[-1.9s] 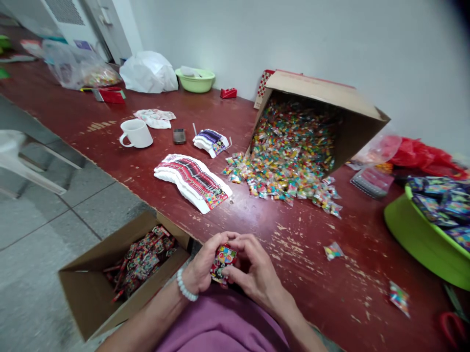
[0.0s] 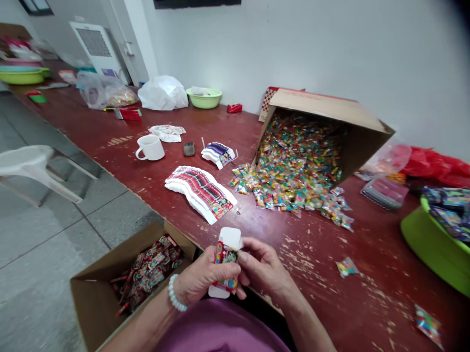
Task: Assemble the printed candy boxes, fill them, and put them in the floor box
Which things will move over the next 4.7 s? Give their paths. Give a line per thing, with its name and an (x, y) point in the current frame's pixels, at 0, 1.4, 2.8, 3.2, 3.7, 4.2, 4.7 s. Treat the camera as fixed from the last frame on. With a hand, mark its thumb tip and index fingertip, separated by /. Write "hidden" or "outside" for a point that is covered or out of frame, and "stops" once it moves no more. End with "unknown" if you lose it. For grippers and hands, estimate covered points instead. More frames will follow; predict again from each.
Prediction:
red printed candy box: (226, 266) (237, 269) (232, 263) (228, 263) (221, 278) (184, 302) (207, 254)
small clear candy packet: hidden hidden hidden hidden hidden (262, 215) (253, 221)
left hand: (242, 269)/(246, 272) (237, 243)/(246, 245) (236, 236)/(250, 236) (235, 237)/(246, 235) (231, 271)/(235, 262) (181, 313)/(191, 297) (219, 258)/(220, 250)
right hand: (239, 256)/(231, 246) (249, 246)/(248, 248) (244, 248)/(245, 253) (239, 253)/(235, 256) (268, 201)/(267, 190) (273, 214)/(268, 213) (254, 220)/(254, 222)

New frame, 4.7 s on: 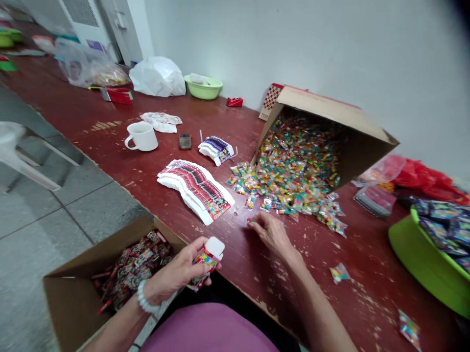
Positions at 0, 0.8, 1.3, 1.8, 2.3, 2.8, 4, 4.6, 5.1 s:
red printed candy box: (205, 263) (225, 281) (222, 284) (225, 282) (228, 282) (215, 275) hidden hidden hidden
red printed candy box: (218, 207) (218, 207) (218, 207) (218, 207) (218, 207) (218, 207) hidden (233, 280) (239, 263)
left hand: (217, 266)/(217, 255) (234, 259)/(239, 258) (229, 255)/(236, 243) (230, 247)/(236, 240) (227, 244)/(247, 250) (220, 243)/(228, 241) (178, 233)/(180, 222) (240, 311)/(253, 299) (259, 276)/(254, 282)
right hand: (252, 223)/(252, 224) (244, 260)/(237, 261) (236, 270)/(233, 275) (240, 266)/(235, 267) (237, 263)/(241, 270) (213, 295)/(217, 252) unknown

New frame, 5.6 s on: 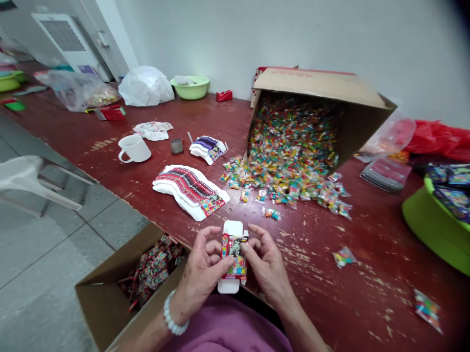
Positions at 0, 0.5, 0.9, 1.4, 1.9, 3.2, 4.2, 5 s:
red printed candy box: (234, 257) (233, 272) (227, 266) (226, 264) (224, 264) (229, 250) (231, 257) (229, 256)
small clear candy packet: (272, 213) (272, 213) (272, 213) (272, 213) (272, 213) (251, 241) hidden hidden
left hand: (234, 257)/(222, 232) (234, 254)/(236, 253) (229, 242)/(235, 240) (226, 236)/(245, 239) (227, 237)/(240, 235) (232, 252)/(228, 243) (235, 237)/(241, 238) (228, 229)/(244, 232)
right hand: (243, 244)/(244, 231) (242, 248)/(243, 247) (239, 245)/(240, 248) (233, 244)/(237, 248) (233, 255)/(230, 255) (246, 243)/(247, 237) (244, 246)/(243, 240) (236, 244)/(238, 247)

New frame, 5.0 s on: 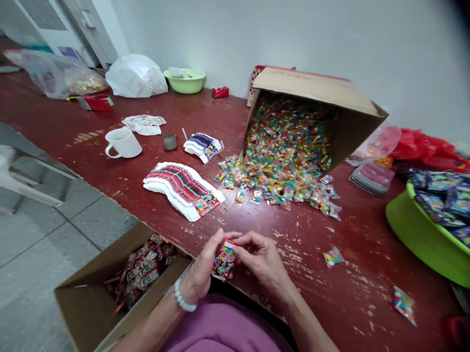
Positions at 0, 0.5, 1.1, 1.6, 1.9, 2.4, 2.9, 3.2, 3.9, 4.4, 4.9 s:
red printed candy box: (224, 260) (219, 261) (192, 257) hidden hidden hidden hidden hidden hidden hidden hidden
red printed candy box: (207, 203) (207, 203) (207, 203) (206, 205) (204, 206) (206, 262) (211, 250) (215, 248) (216, 263) (211, 266) (214, 261)
left hand: (223, 231)/(239, 234) (224, 236)/(237, 237) (193, 233)/(202, 231) (132, 245)/(136, 240) (156, 236)/(157, 227) (205, 273)/(227, 267) (223, 250)/(224, 257) (215, 246)/(204, 226) (216, 245)/(217, 242) (212, 235)/(227, 241) (213, 234)/(232, 241)
right hand: (231, 247)/(233, 250) (230, 255)/(227, 252) (192, 274)/(193, 238) (209, 205)/(218, 192) (215, 200)/(220, 204) (217, 233)/(215, 232) unknown

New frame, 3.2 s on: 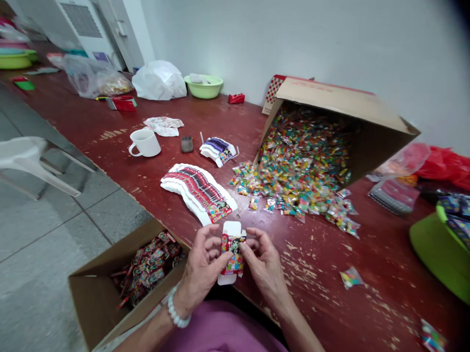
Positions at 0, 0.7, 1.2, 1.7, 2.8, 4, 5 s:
red printed candy box: (231, 254) (232, 269) (227, 272) (231, 267) stops
left hand: (232, 252)/(221, 230) (234, 252)/(234, 248) (230, 240)/(243, 248) (231, 240)/(248, 249) (229, 238)/(239, 261) (231, 239)/(246, 246) (235, 238)/(243, 234)
right hand: (241, 243)/(243, 234) (242, 247)/(245, 234) (241, 251)/(241, 256) (239, 246)/(239, 250) (245, 253)/(233, 242) (243, 251)/(237, 251) (241, 253)/(233, 249)

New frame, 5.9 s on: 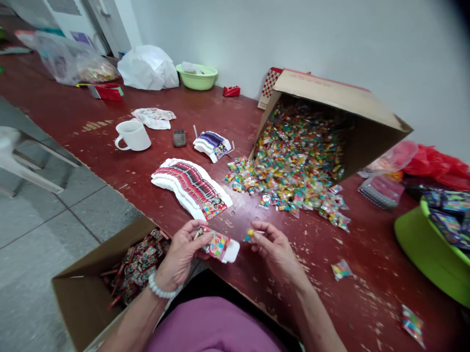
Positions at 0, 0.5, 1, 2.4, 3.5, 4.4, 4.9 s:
red printed candy box: (217, 244) (230, 268) (233, 272) (229, 266) (225, 269) hidden hidden
small clear candy packet: (250, 236) (250, 254) (251, 253) hidden hidden hidden hidden
left hand: (214, 234)/(208, 225) (235, 277)/(237, 251) (240, 283)/(247, 264) (233, 239)/(242, 249) (227, 238)/(242, 241) (151, 243)/(149, 232) (172, 236)/(171, 224)
right hand: (253, 231)/(252, 224) (252, 245)/(253, 242) (258, 243)/(259, 248) (249, 257)/(249, 254) (235, 249)/(237, 255) (213, 217)/(225, 196) (227, 204)/(231, 208)

